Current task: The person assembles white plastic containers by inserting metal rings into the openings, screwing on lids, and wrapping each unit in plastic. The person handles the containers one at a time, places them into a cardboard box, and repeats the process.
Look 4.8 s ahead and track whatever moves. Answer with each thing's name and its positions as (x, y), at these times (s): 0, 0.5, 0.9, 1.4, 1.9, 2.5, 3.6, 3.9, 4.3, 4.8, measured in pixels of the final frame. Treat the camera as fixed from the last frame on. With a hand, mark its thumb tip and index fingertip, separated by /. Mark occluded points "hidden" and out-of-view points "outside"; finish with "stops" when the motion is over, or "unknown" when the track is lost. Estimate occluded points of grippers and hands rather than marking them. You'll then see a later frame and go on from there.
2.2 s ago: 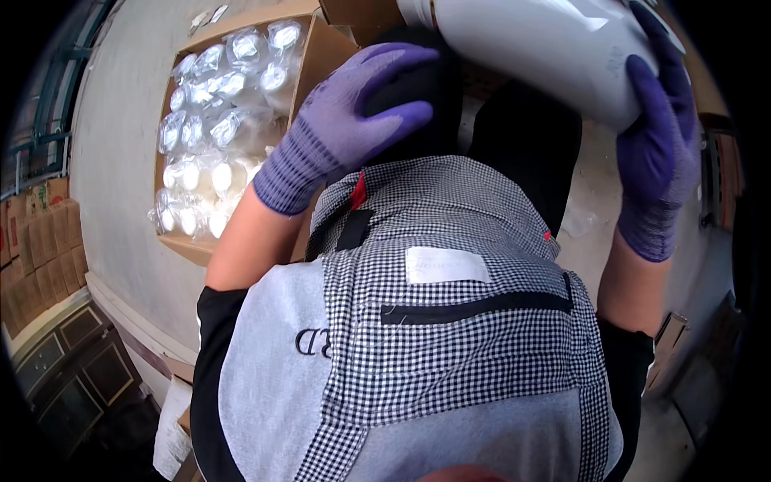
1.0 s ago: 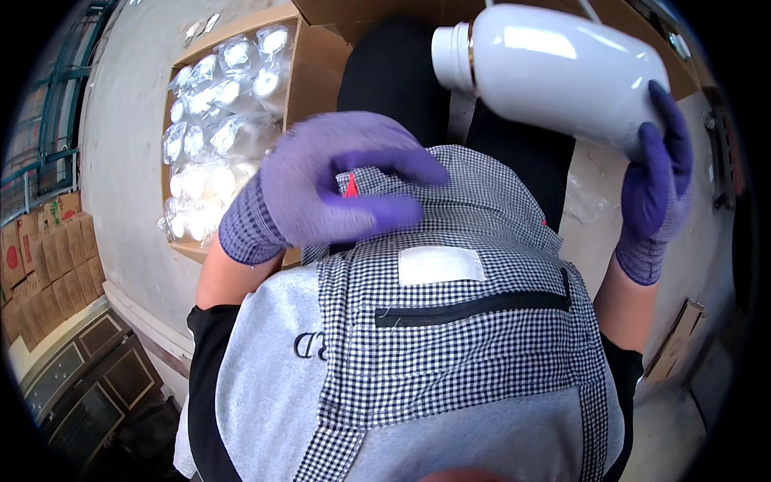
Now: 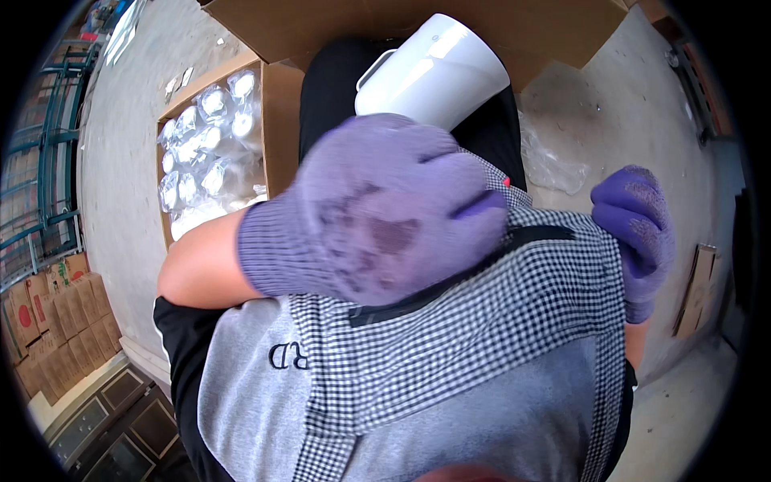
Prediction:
white thermos shell with handle: (431, 78) (431, 78) (431, 78) (431, 78) (431, 78) (431, 78) (422, 65) (421, 116) (454, 131) (457, 128)
translucent sealing ring: hidden hidden hidden hidden (308, 178) (321, 259) (238, 150) (346, 82) (414, 119) hidden
left hand: (464, 240)/(490, 206) (416, 286)/(451, 241) (434, 237)/(427, 155) (463, 270)/(471, 251) (285, 226)/(301, 202) (306, 328)/(300, 280) (272, 185)/(268, 154) (318, 146)/(329, 96) (354, 172)/(390, 130) (382, 159)/(420, 124)
right hand: (595, 246)/(593, 221) (491, 272)/(460, 223) (481, 191)/(475, 153) (502, 221)/(511, 204) (404, 305)/(341, 293) (423, 268)/(370, 256) (435, 108)/(375, 33) (446, 131)/(440, 38) (439, 198)/(406, 72) (449, 190)/(421, 82)

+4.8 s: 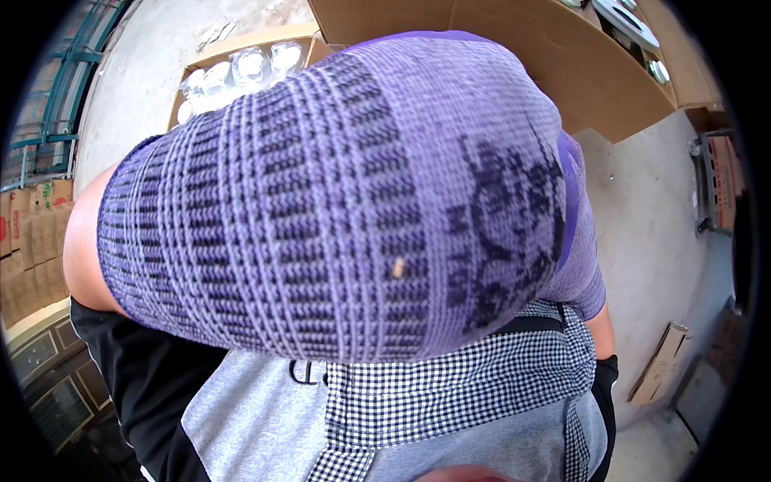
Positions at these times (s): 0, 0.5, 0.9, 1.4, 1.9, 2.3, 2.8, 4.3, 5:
white thermos shell with handle: (523, 186) (525, 185) (527, 184) (521, 181) (537, 172) (540, 164) (452, 168) (465, 97) (466, 139)
left hand: (464, 200)/(508, 180) (479, 206)/(517, 190) (468, 195)/(505, 179) (463, 201)/(499, 184) (465, 205)/(496, 186) (450, 203)/(484, 178) (415, 227)/(416, 196) (462, 226)/(467, 206) (419, 214)/(441, 200)
right hand: (489, 235)/(511, 134) (487, 247)/(531, 188) (487, 226)/(527, 175) (477, 233)/(510, 172) (488, 232)/(519, 176) (492, 245)/(512, 180) (461, 250)/(485, 188) (483, 263)/(500, 216) (469, 252)/(477, 197)

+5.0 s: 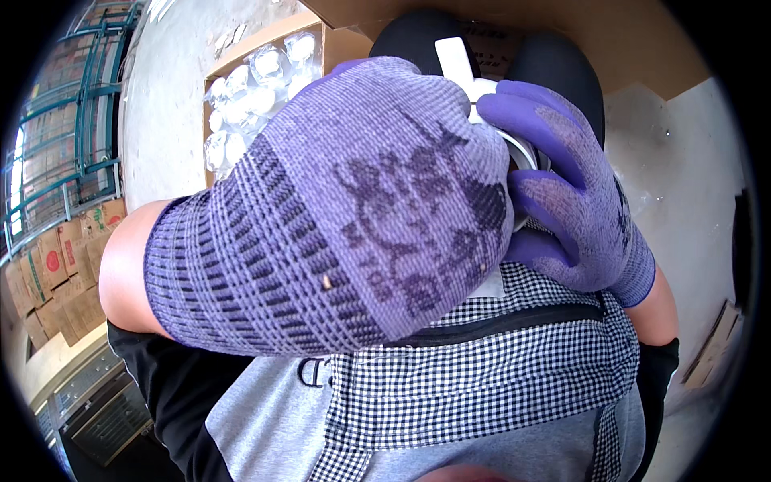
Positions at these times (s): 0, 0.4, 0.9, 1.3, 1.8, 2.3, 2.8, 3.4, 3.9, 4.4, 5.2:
white thermos shell with handle: (488, 114) (493, 115) (481, 126) (472, 135) (468, 133) (472, 135) (466, 145) (477, 134) (471, 150) (462, 153) (526, 149)
translucent sealing ring: hidden hidden hidden hidden hidden hidden hidden (479, 170) (466, 182) (458, 192) (517, 162)
left hand: (437, 216)/(461, 196) (439, 212)/(463, 192) (450, 220)/(473, 182) (433, 233)/(454, 206) (423, 217)/(433, 188) (421, 240)/(447, 195) (423, 244)/(438, 204) (421, 205)/(464, 186) (392, 229)/(414, 190) (385, 245)/(420, 219) (472, 220)/(501, 174)
right hand: (503, 247)/(504, 186) (500, 257)/(498, 202) (498, 251)/(492, 193) (487, 258)/(478, 200) (489, 253)/(496, 198) (487, 256)/(489, 204) (499, 256)/(502, 210) (502, 215)/(518, 160) (488, 270)/(510, 203) (479, 282)/(496, 215) (523, 238)/(517, 180)

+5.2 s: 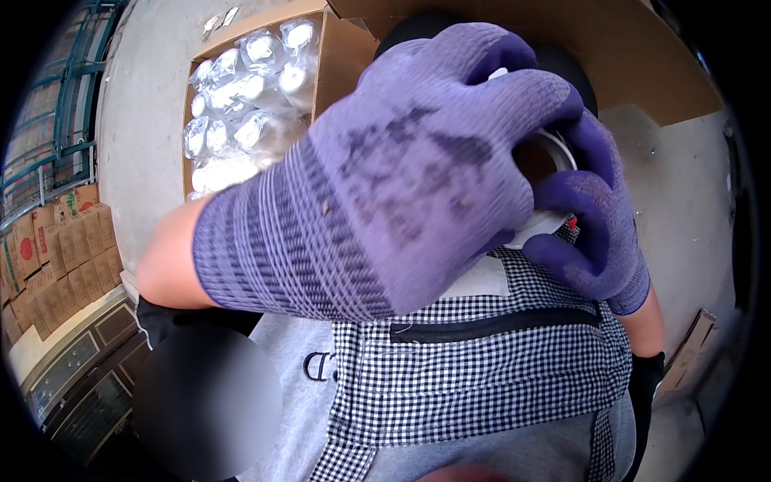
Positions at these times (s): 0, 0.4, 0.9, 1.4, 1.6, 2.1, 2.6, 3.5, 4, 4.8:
white thermos shell with handle: (542, 163) (553, 163) (532, 171) (494, 148) (479, 146) (471, 148) (515, 136) (512, 148) (462, 141) (418, 147)
translucent sealing ring: (536, 175) (530, 178) (524, 181) (504, 164) (485, 166) (476, 161) (538, 138) (522, 165) (468, 151) (388, 157)
left hand: (492, 227)/(524, 186) (495, 207)/(518, 170) (488, 211)/(512, 172) (449, 235)/(490, 107) (433, 224)/(463, 164) (425, 219)/(452, 170) (497, 202)/(523, 75) (491, 224)/(505, 88) (438, 209)/(420, 88) (372, 211)/(369, 152)
right hand: (530, 246)/(533, 192) (519, 249)/(521, 193) (521, 246)/(526, 190) (510, 239)/(527, 110) (493, 240)/(510, 105) (486, 232)/(498, 99) (566, 195)/(552, 77) (525, 233)/(512, 193) (476, 224)/(491, 120) (444, 197)/(447, 89)

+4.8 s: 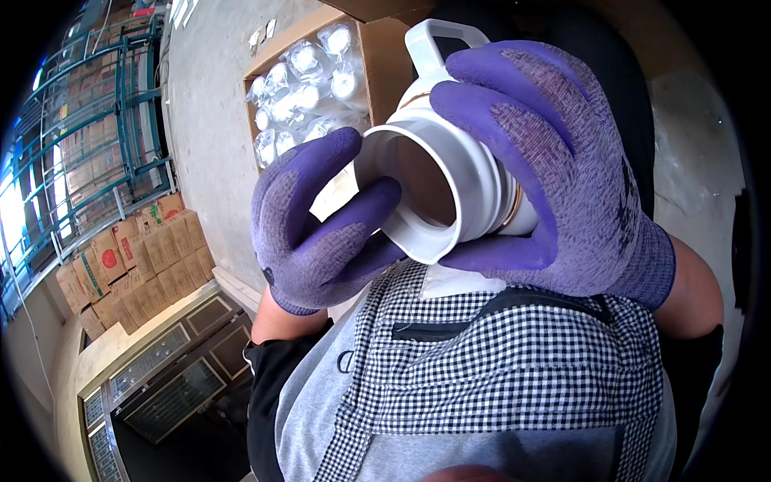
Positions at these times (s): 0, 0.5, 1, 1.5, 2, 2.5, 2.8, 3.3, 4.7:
white thermos shell with handle: (452, 163) (475, 179) (512, 162) (501, 125) (507, 123) (537, 103) (537, 103) (550, 123) (714, 291)
translucent sealing ring: (416, 183) (459, 208) (511, 186) (455, 100) hidden hidden hidden hidden hidden
silver glass liner with white stopper: hidden hidden hidden hidden hidden hidden hidden (709, 132) (703, 294)
left hand: (407, 235)/(388, 189) (428, 260)/(423, 226) (492, 284)/(499, 180) (499, 187)/(394, 9) unknown
right hand: (489, 208)/(460, 104) (492, 261)/(479, 129) (515, 227)/(526, 95) (564, 237)/(586, 53) (546, 164)/(519, 60) unknown

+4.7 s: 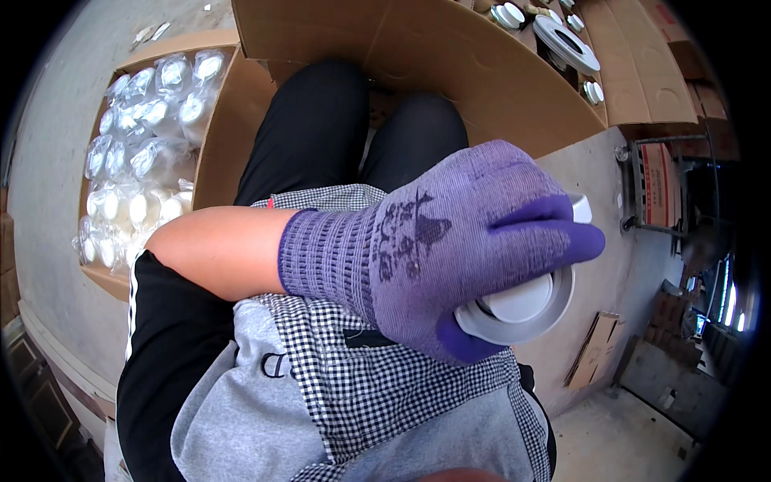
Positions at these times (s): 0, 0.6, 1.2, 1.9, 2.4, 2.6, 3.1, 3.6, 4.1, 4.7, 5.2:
white thermos shell with handle: (530, 283) (513, 250) (474, 213) (464, 206) (345, 142) (358, 135) (389, 190) (415, 188) (391, 172) (423, 181) (385, 196)
silver glass liner with white stopper: (518, 295) (498, 271) (456, 189) (413, 166) (363, 143) (399, 137) hidden hidden hidden hidden hidden
white cup lid: hidden hidden hidden (419, 177) (353, 183) (328, 187) (275, 195) (297, 180) hidden hidden hidden
round white thermos base: (566, 45) (566, 45) (566, 45) (566, 45) (566, 45) (562, 56) (496, 185) (530, 204) (488, 185) (516, 198) (464, 198)
left hand: (499, 325)/(589, 235) (504, 304)/(560, 225) outside (404, 205)/(447, 143) (273, 104)/(297, 100) (290, 102)/(309, 93) (348, 141)/(361, 124) (377, 130)/(390, 115) (337, 95)/(345, 97) (370, 109)/(379, 101) (349, 157)/(352, 145)
right hand: (477, 218)/(489, 187) (466, 213)/(482, 179) (454, 215)/(476, 181) (456, 228)/(474, 189) (535, 21)/outside (532, 40)/(560, 22) (444, 274)/(496, 92) (495, 310)/(510, 164) (537, 207)/(493, 96) (516, 178)/(515, 123) (444, 269)/(440, 150)

